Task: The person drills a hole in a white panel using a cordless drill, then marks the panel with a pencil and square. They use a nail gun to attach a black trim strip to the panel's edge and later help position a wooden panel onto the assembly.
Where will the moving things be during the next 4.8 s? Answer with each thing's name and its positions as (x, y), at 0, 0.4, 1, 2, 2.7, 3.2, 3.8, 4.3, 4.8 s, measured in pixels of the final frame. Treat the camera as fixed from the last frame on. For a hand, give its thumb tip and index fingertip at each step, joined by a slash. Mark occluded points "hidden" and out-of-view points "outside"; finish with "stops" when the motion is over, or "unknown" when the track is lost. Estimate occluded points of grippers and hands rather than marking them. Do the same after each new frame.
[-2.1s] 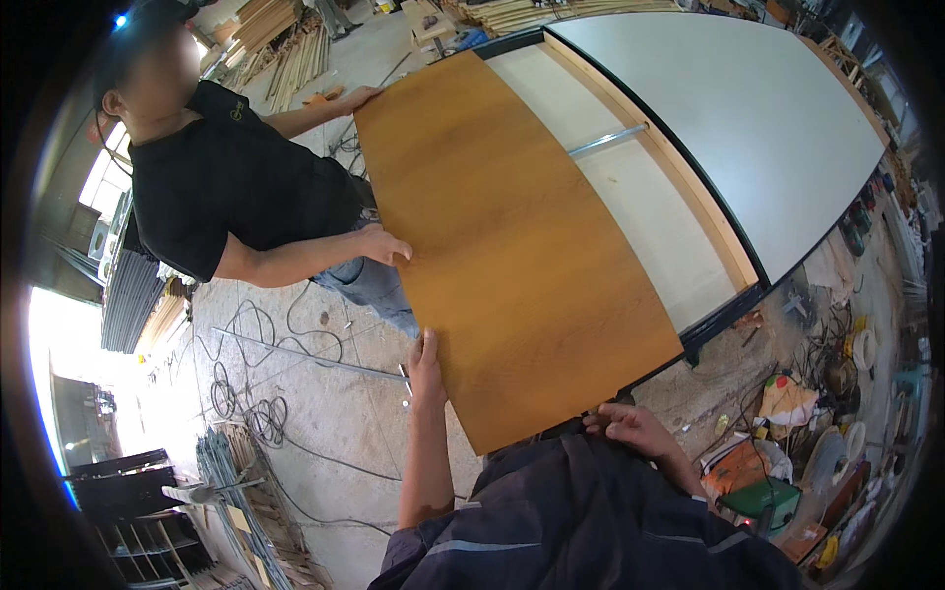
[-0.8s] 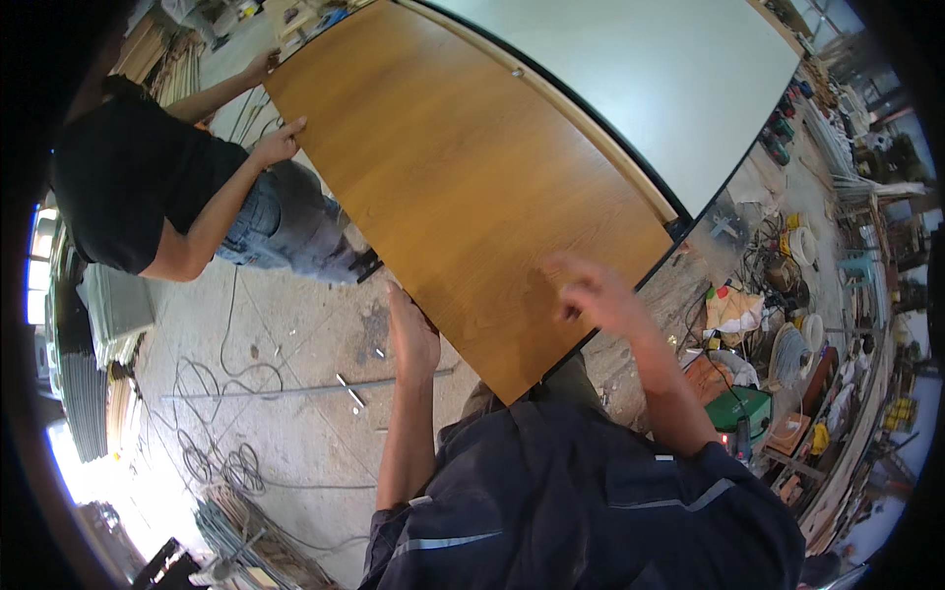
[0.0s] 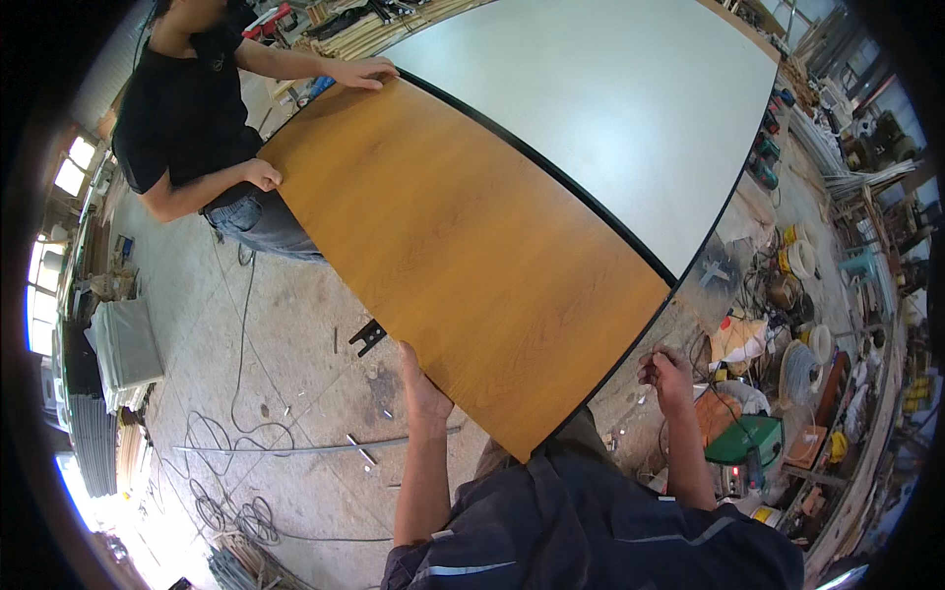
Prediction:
brown wood-grain panel: (458, 251) (458, 244) (480, 257) (484, 256) (481, 258) stops
left hand: (403, 342)/(427, 319) (405, 340)/(425, 321) (402, 336)/(417, 320) (444, 372)/(459, 362) (398, 372)/(394, 359) (397, 379)/(426, 355) (422, 373)/(465, 359) unknown
right hand: (658, 355)/(651, 348) (664, 374)/(658, 367) (657, 350)/(644, 349) (645, 324)/(630, 328) (650, 318)/(635, 325) (640, 341)/(624, 339) (639, 334)/(622, 335) (650, 333)/(636, 343) (652, 337)/(636, 353)

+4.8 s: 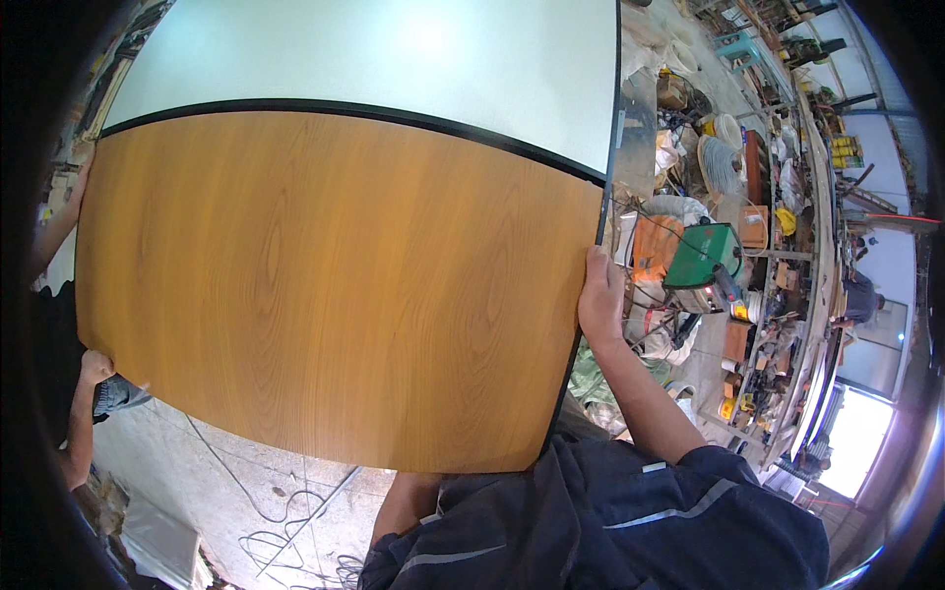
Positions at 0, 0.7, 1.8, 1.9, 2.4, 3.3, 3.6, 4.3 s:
brown wood-grain panel: (337, 277) (323, 268) (323, 269) (332, 266) (347, 287) (339, 273) (316, 273) (344, 276)
right hand: (595, 248)/(580, 268) (595, 233)/(585, 235) (426, 463)/(418, 444) (384, 444)/(389, 423) unknown

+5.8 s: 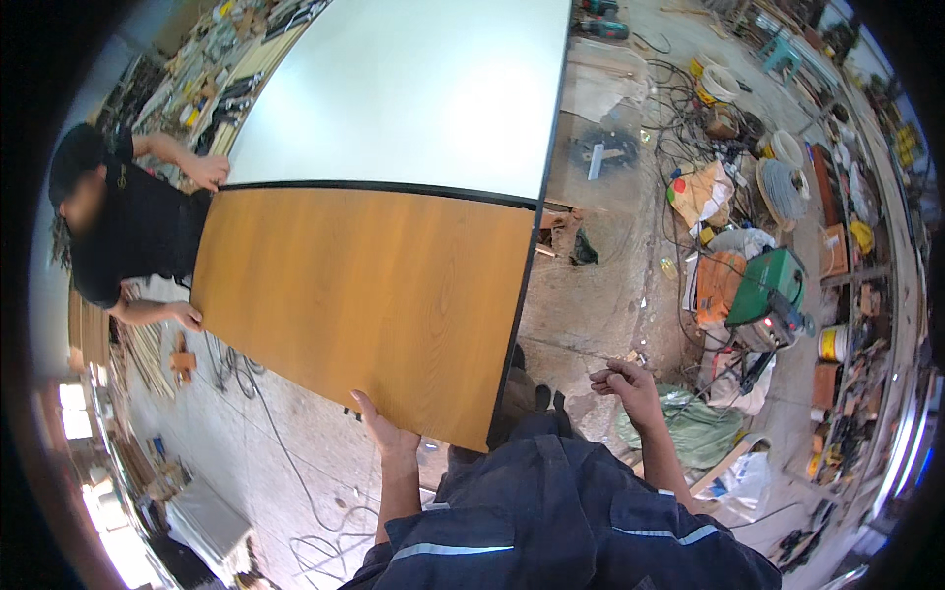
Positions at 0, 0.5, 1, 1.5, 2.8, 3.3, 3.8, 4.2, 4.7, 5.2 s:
brown wood-grain panel: (362, 295) (379, 314) (342, 377) (345, 370) (374, 298) (332, 284) stops
left hand: (353, 391)/(381, 364) (348, 415)/(367, 397) (348, 438)/(365, 428) (350, 437)/(366, 430) (377, 420)/(385, 397) (404, 396)/(416, 372) (415, 395)/(429, 373) (415, 391)/(430, 368) (415, 386)/(430, 361) (417, 384)/(435, 358)
right hand: (611, 374)/(603, 365) (580, 277)/(568, 281) (531, 253)/(517, 261) (517, 257)/(499, 267) (592, 219)/(575, 232) (574, 253)/(560, 263) (581, 280)/(581, 276) (584, 279)/(585, 273) (578, 274)/(580, 268) (574, 275)/(575, 266)

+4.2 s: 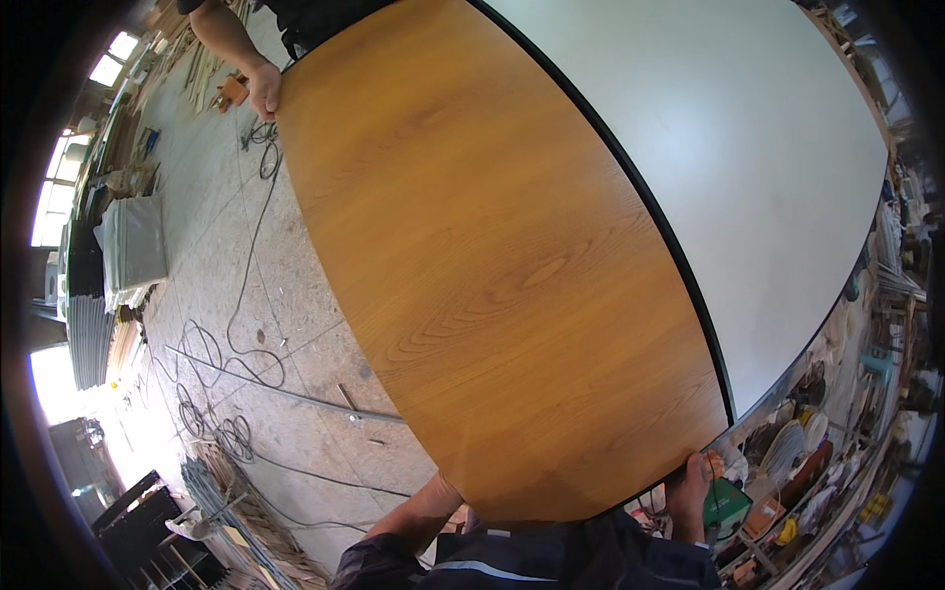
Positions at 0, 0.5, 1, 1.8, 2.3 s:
brown wood-grain panel: (502, 268) (504, 269) (500, 267) (507, 295) (482, 315)
left hand: (468, 413)/(497, 399) (473, 409)/(503, 394) (476, 408)/(509, 394) (445, 438)/(476, 418) (497, 470)/(502, 444)
right hand: (675, 461)/(678, 454) (677, 457)/(682, 453) (675, 455)/(682, 449) (702, 422)/(687, 405) (700, 423)/(687, 406)

